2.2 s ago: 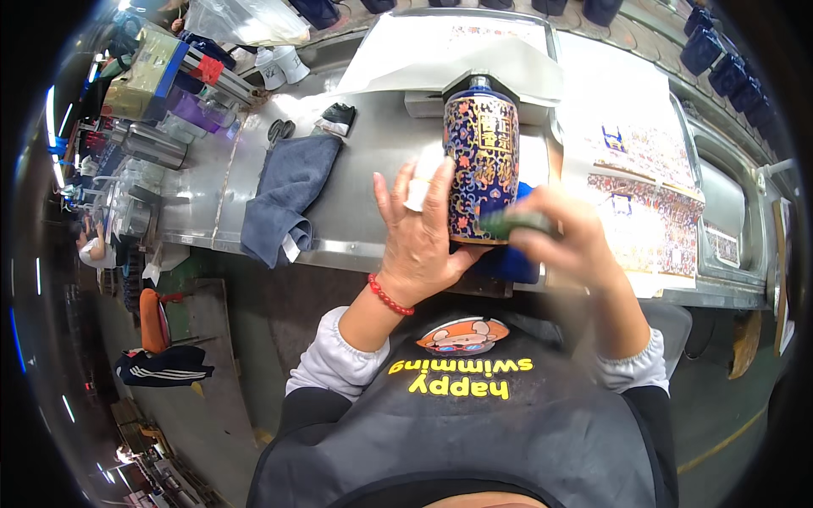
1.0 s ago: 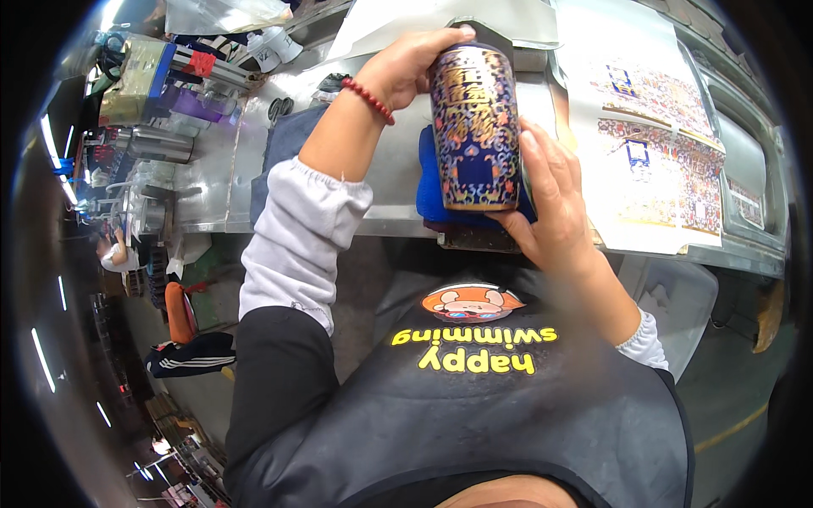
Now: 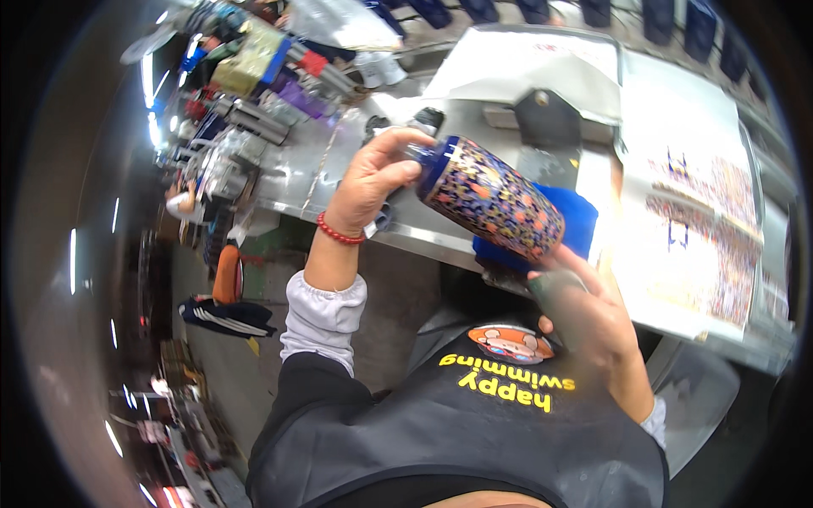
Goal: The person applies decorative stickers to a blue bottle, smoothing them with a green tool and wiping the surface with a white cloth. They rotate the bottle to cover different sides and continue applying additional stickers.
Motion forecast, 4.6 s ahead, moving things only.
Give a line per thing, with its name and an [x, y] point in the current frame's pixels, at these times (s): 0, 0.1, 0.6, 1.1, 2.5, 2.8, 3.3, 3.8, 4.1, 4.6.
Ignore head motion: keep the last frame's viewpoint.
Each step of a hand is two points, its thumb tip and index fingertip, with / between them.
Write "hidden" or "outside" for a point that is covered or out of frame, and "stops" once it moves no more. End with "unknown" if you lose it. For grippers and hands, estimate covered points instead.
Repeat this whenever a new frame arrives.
blue bottle with full floral decoration: [489, 197] [483, 197] [435, 208] [378, 199] [365, 180] [362, 239] [321, 327] [317, 350] [307, 353] [376, 372]
green scraper card: [556, 297] [558, 294] [537, 292] [492, 218] [473, 275] [464, 303] [419, 348] [382, 354] [373, 337] [421, 293]
left hand: [414, 167]/[429, 140] [413, 174]/[427, 144] [366, 197]/[379, 163] [352, 179]/[357, 160] [320, 145]/[318, 142] [294, 195]/[294, 199] [270, 308]/[272, 305] [285, 336]/[292, 339] [289, 354]/[288, 356] [374, 370]/[370, 373]
right hand: [561, 287]/[550, 247] [566, 292]/[552, 248] [543, 283]/[523, 228] [490, 211]/[487, 198] [467, 259]/[454, 225] [458, 292]/[427, 266] [410, 339]/[384, 334] [371, 346]/[365, 345] [360, 335]/[357, 331] [408, 286]/[405, 277]

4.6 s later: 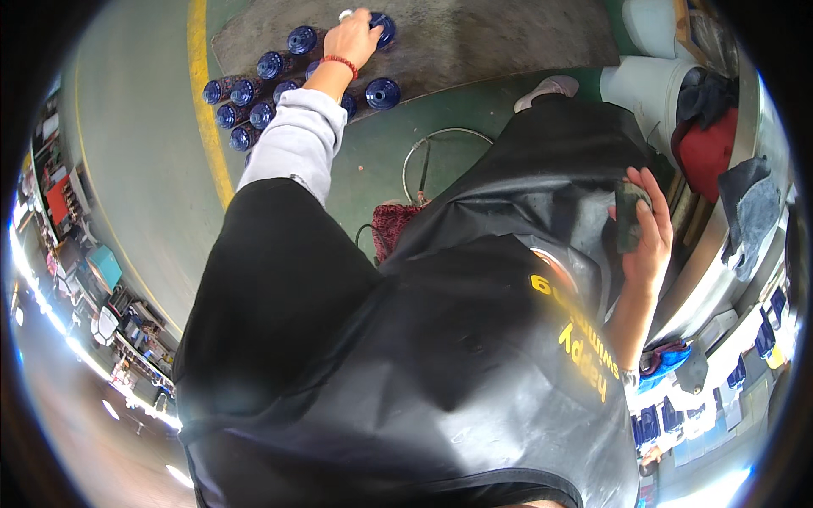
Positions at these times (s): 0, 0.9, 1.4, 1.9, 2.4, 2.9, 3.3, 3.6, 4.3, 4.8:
glossy blue bottle: hidden [720, 410] [724, 352] [671, 460] [673, 377] [674, 379] [672, 380] [674, 366] stops
green scraper card: [629, 216] hidden hidden hidden [649, 392] [651, 394] [648, 399] hidden hidden hidden
left hand: [380, 27]/[366, 19] [520, 52]/[522, 26] [706, 275]/[713, 265] [672, 450]/[707, 444] [693, 404]/[681, 398] [699, 404]/[682, 404] [696, 403]/[687, 394] [690, 396]/[701, 352] [638, 359]/[685, 371] [639, 375]/[685, 359]
right hand: [641, 202]/[641, 169] [704, 419]/[710, 417] [737, 372]/[732, 377] [674, 492]/[678, 487] [671, 406]/[679, 381] [672, 405]/[680, 383] [668, 409]/[679, 391] [648, 400]/[664, 398] [629, 406]/[645, 410] [630, 383]/[640, 373]

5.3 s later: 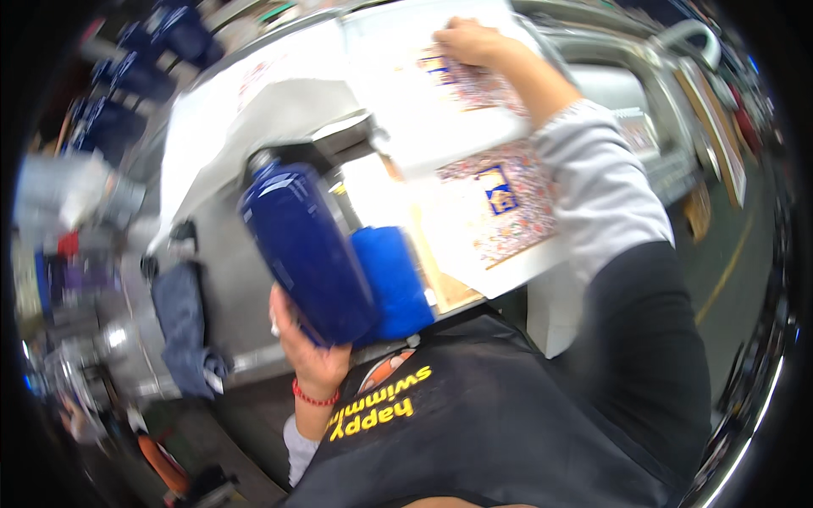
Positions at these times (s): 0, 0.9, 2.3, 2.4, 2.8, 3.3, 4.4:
glossy blue bottle: [309, 248] [304, 255] [319, 248] [318, 248] [326, 246] [317, 247] [317, 242]
floral decal sticker with blue label: [447, 76] [440, 88] [442, 66] [440, 61] [430, 35] outside [315, 261]
left hand: [347, 326]/[275, 285] [347, 333]/[270, 291] [354, 324]/[285, 282] [358, 327]/[284, 281] [359, 326]/[296, 284] [361, 336]/[282, 281] [189, 332]/[185, 175]
right hand: [443, 52]/[437, 44] [441, 64]/[463, 48] [435, 31]/outside [433, 27]/outside [426, 4]/outside outside [319, 278]/[356, 261]

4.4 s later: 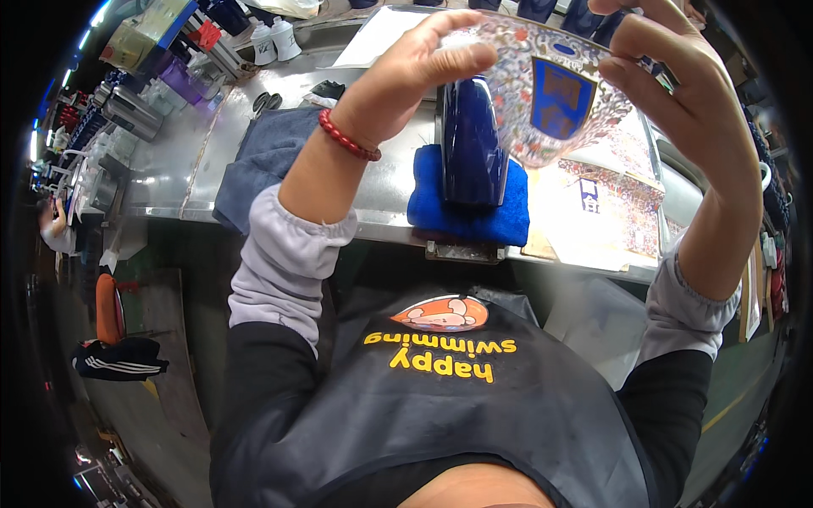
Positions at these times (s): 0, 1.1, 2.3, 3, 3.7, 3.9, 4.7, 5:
floral decal sticker with blue label: [556, 97] [479, 145] stops
left hand: [481, 60]/[483, 26] [437, 86]/[441, 87] [460, 195]/[454, 101] [456, 209]/[449, 105] [466, 172]/[447, 87] unknown
right hand: [599, 78]/[621, 76] [515, 94]/[517, 95] [489, 194]/[499, 110] [495, 218]/[505, 114] [490, 193]/[505, 98] [492, 193]/[505, 97] [498, 209]/[505, 104] [497, 212]/[505, 105]

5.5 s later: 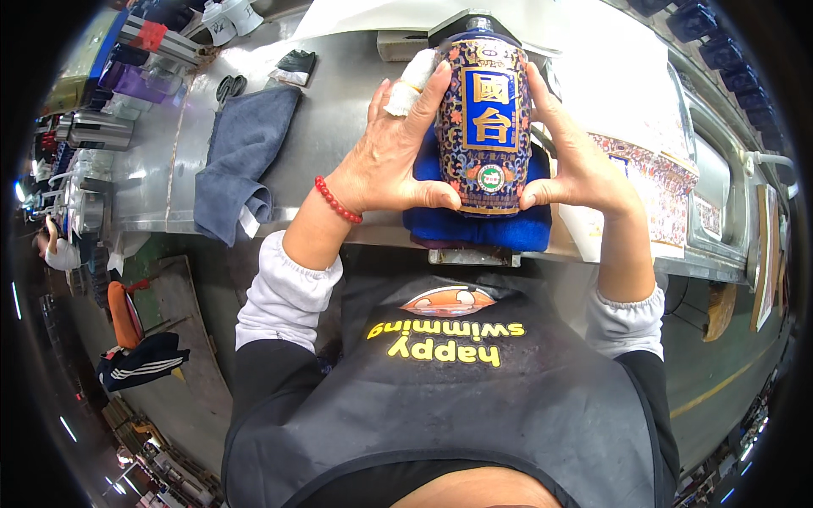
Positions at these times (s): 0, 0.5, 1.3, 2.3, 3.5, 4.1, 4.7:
floral decal sticker with blue label: [488, 123] [488, 125] [489, 129] [502, 127] [511, 124] [493, 127] [486, 122]
left hand: [458, 218]/[449, 71] [458, 217]/[448, 73] [465, 186]/[434, 59] [453, 139]/[434, 65] [473, 122]/[437, 57] [472, 144]/[430, 48] [466, 200]/[442, 63]
right hand: [517, 219]/[525, 67] [516, 218]/[526, 67] [517, 210]/[523, 62] [534, 211]/[547, 73] [539, 210]/[554, 73] [527, 204]/[534, 69] [516, 213]/[527, 63]

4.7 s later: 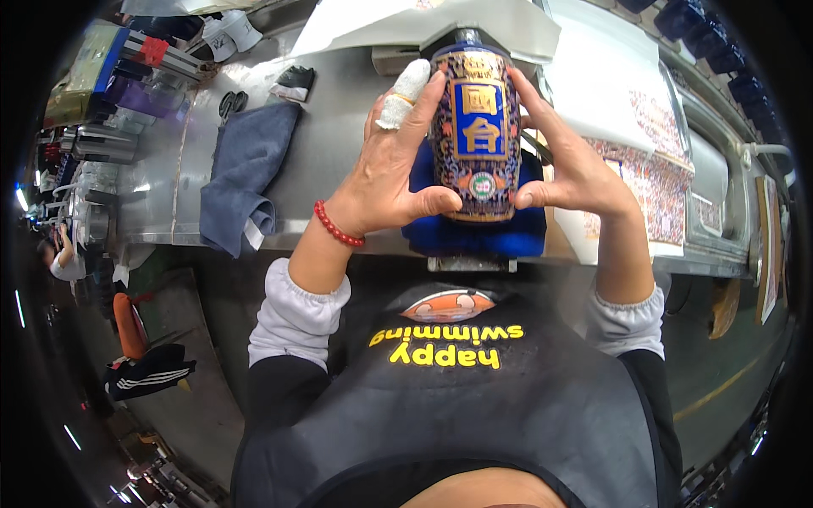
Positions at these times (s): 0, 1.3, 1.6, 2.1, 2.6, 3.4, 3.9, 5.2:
glossy blue bottle: [474, 130] [474, 128] [470, 129] [471, 130] [470, 121] [472, 109] [486, 123] [477, 132]
green scraper card: [536, 146] [499, 60] [552, 81] [542, 178] [526, 177] [535, 183] [526, 181] [557, 84]
floral decal sticker with blue label: [478, 132] [479, 133] [465, 131] [465, 132] [462, 109] [466, 90] [486, 130] [475, 135]
left hand: [460, 209]/[433, 76] [481, 224]/[437, 135] [480, 227]/[424, 134] [478, 221]/[459, 132] [470, 218]/[505, 182] [537, 262]/[521, 131] [527, 175]/[469, 63] [458, 65]/[471, 57]
right hand: [511, 219]/[517, 71] [477, 101]/[466, 81] [536, 111]/[538, 97] [552, 160]/[538, 146] [533, 158]/[521, 146] [531, 160]/[522, 156] [528, 163]/[520, 160] [549, 68]/[534, 53]

